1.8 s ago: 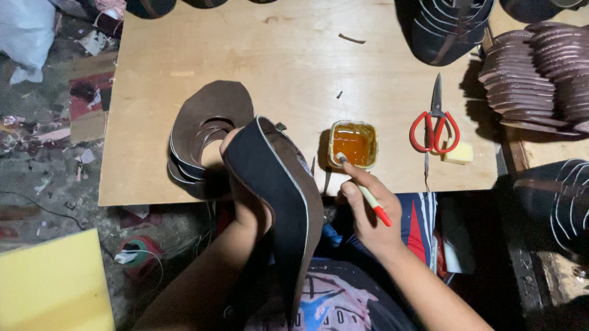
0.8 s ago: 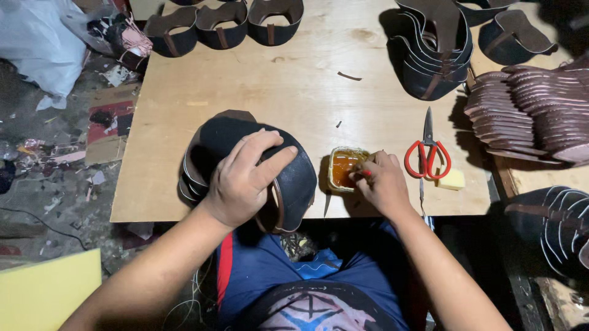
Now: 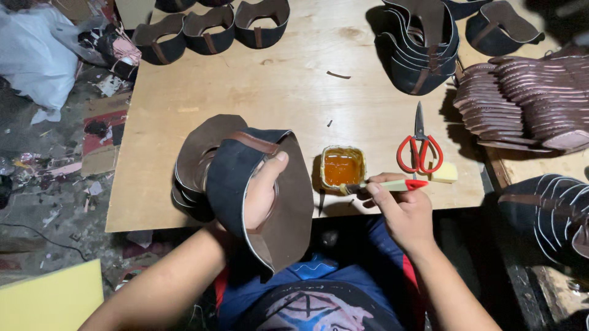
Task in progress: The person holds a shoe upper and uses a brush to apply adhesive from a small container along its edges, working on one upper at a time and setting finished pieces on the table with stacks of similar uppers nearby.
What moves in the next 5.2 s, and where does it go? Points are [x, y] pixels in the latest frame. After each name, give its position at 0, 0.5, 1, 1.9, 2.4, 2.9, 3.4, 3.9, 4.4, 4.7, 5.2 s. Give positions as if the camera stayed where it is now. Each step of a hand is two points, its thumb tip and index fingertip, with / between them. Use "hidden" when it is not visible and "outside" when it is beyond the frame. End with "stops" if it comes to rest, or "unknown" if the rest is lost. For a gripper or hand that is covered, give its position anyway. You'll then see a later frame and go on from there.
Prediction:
glue brush with red-tipped handle: [385, 187] [377, 179] [367, 184] [373, 191] [374, 191] [359, 171] [355, 169] [380, 190] [387, 188] [375, 189] [382, 190]
black shoe upper with brown lining: [258, 198] [287, 208] [277, 213] [263, 226] [262, 227] [298, 235] [284, 221] [268, 207] [275, 206] [269, 218] [259, 224]
left hand: [281, 156]/[278, 154] [306, 187]/[307, 170] [308, 199]/[306, 170] [295, 180]/[294, 160] [294, 179]/[292, 163] [317, 200]/[327, 165] [287, 179]/[308, 155] [296, 183]/[281, 204] [311, 195]/[318, 199] [306, 190]/[295, 210] [297, 186]/[279, 215]
right hand: [373, 188]/[371, 182] [352, 178]/[358, 167] [344, 187]/[348, 176] [354, 189]/[357, 177] [354, 191]/[359, 174] [338, 192]/[361, 156] [343, 171]/[349, 161] [369, 193]/[370, 184] [364, 186]/[367, 176] [353, 191]/[355, 185] [359, 189]/[363, 182]

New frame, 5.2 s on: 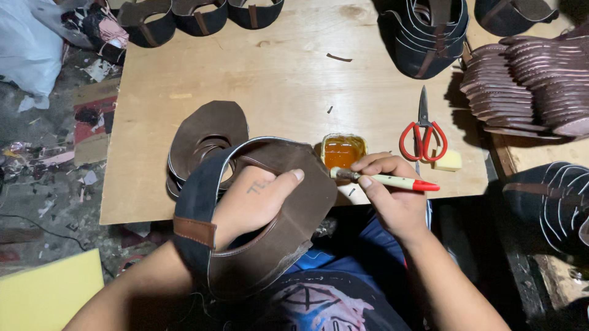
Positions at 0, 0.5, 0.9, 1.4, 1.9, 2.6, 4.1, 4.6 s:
glue brush with red-tipped handle: [385, 180] [379, 178] [383, 164] [377, 166] [376, 173] [361, 150] [392, 174] [373, 206]
black shoe upper with brown lining: [258, 216] [255, 234] [275, 221] [275, 218] [271, 213] [259, 184] [279, 191] [280, 187]
left hand: [296, 176]/[278, 207] [297, 186]/[309, 154] [294, 177]/[313, 149] [305, 178]/[320, 152] [297, 173]/[310, 152] [257, 153]/[260, 110] [294, 164]/[304, 148] [289, 157]/[293, 136]
right hand: [361, 179]/[365, 172] [358, 178]/[361, 170] [365, 167]/[370, 153] [357, 168]/[361, 158] [354, 171]/[359, 162] [347, 159]/[353, 153] [370, 178]/[371, 168] [355, 202]/[356, 194]

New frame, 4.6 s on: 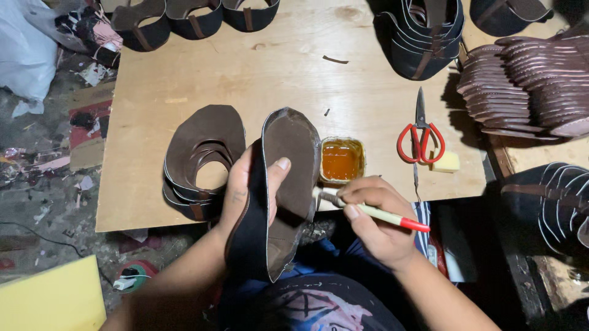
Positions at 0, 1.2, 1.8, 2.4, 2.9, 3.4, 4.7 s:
glue brush with red-tipped handle: [372, 211] [369, 209] [377, 161] stops
black shoe upper with brown lining: [278, 193] [278, 186] [305, 171] [310, 138] [346, 31] [324, 2] outside
left hand: [286, 163]/[290, 141] [277, 157]/[282, 120] [287, 152]/[307, 120] [281, 119]/[264, 68] [211, 218]/[214, 210] [183, 235]/[179, 235] [262, 167]/[238, 143]
right hand: [353, 207]/[354, 198] [352, 206]/[354, 200] [387, 165]/[378, 175] [324, 207]/[321, 185] [351, 76]/[352, 63] [320, 37]/[322, 17] [311, 39]/[316, 13]

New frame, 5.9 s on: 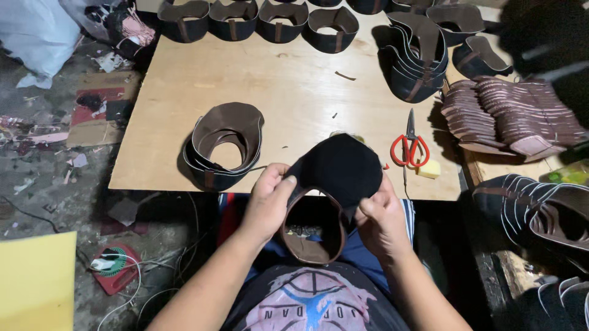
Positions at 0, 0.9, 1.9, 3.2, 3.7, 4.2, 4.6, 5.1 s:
glue brush with red-tipped handle: [384, 165] [384, 165] [384, 165] [384, 165] [383, 157] [359, 175] [335, 193] [328, 192]
black shoe upper with brown lining: [331, 188] [238, 177] [237, 186] [248, 181] [287, 200] [294, 184] [289, 182] [281, 165]
nested stack of black shoe uppers: [417, 57] [414, 50] [523, 91] [503, 78] stops
left hand: [296, 178]/[296, 168] [259, 187]/[254, 174] [254, 184]/[251, 166] [269, 186]/[277, 187] [287, 179]/[285, 182] [285, 172]/[289, 162] [263, 161]/[267, 148] [303, 170]/[303, 175]
right hand: [365, 199]/[366, 162] [381, 82]/[426, 34] [486, 129]/[558, 78] [430, 158]/[426, 165] [387, 155]/[379, 159] [353, 182]/[349, 177] [317, 201]/[313, 191] [310, 201]/[308, 192]

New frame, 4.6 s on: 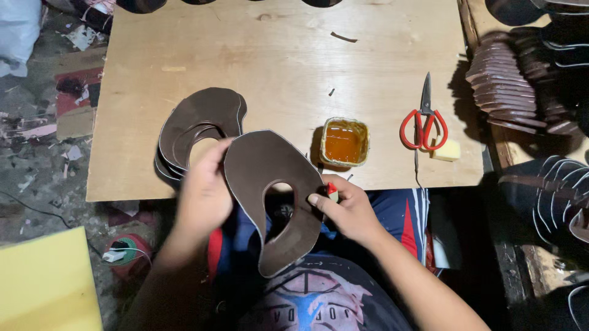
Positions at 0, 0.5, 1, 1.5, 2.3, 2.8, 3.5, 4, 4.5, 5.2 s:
glue brush with red-tipped handle: [332, 193] [323, 193] [372, 139] [374, 150] [378, 165] [375, 169] [375, 175] [370, 188] [376, 172] [371, 192]
black shoe upper with brown lining: [274, 193] [266, 170] [249, 170] [255, 177] [270, 182] [277, 182] [273, 176] [273, 167] [269, 162] [263, 158]
left hand: [242, 169]/[247, 152] [293, 169]/[295, 172] [285, 166]/[288, 152] [288, 171]/[292, 161] [306, 173]/[314, 168] [307, 171]/[315, 179] [301, 165]/[309, 174] [288, 154]/[302, 167] [310, 175]/[313, 161] [306, 175]/[310, 153]
right hand: [313, 200]/[309, 188] [306, 201]/[303, 189] [365, 142]/[366, 133] [371, 152]/[374, 144] [362, 167]/[366, 158] [355, 171]/[362, 159] [358, 179]/[358, 166] [349, 189]/[353, 171] [368, 174]/[362, 153] [364, 190]/[354, 181]

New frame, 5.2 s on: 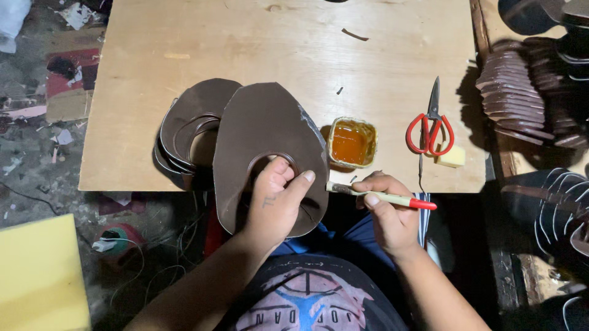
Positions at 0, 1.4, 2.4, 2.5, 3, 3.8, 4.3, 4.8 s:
glue brush with red-tipped handle: [382, 197] [377, 144] [369, 187] [359, 184] [345, 197] [369, 173] [382, 150] [385, 150]
black shoe upper with brown lining: [269, 154] [263, 143] [281, 137] [283, 136] [280, 131] [262, 145] [287, 168] [293, 154]
left hand: [312, 175]/[318, 153] [303, 165]/[299, 168] [315, 162]/[304, 169] [315, 163]/[305, 169] [314, 159]/[303, 166] [316, 155]/[306, 172] [321, 283]/[339, 251] [236, 165]/[245, 167]
right hand: [370, 193]/[360, 184] [363, 149]/[366, 137] [343, 182]/[347, 172] [338, 181]/[345, 170] [324, 194]/[329, 182] [348, 183]/[371, 150] [346, 171]/[388, 126] [348, 176]/[385, 125]

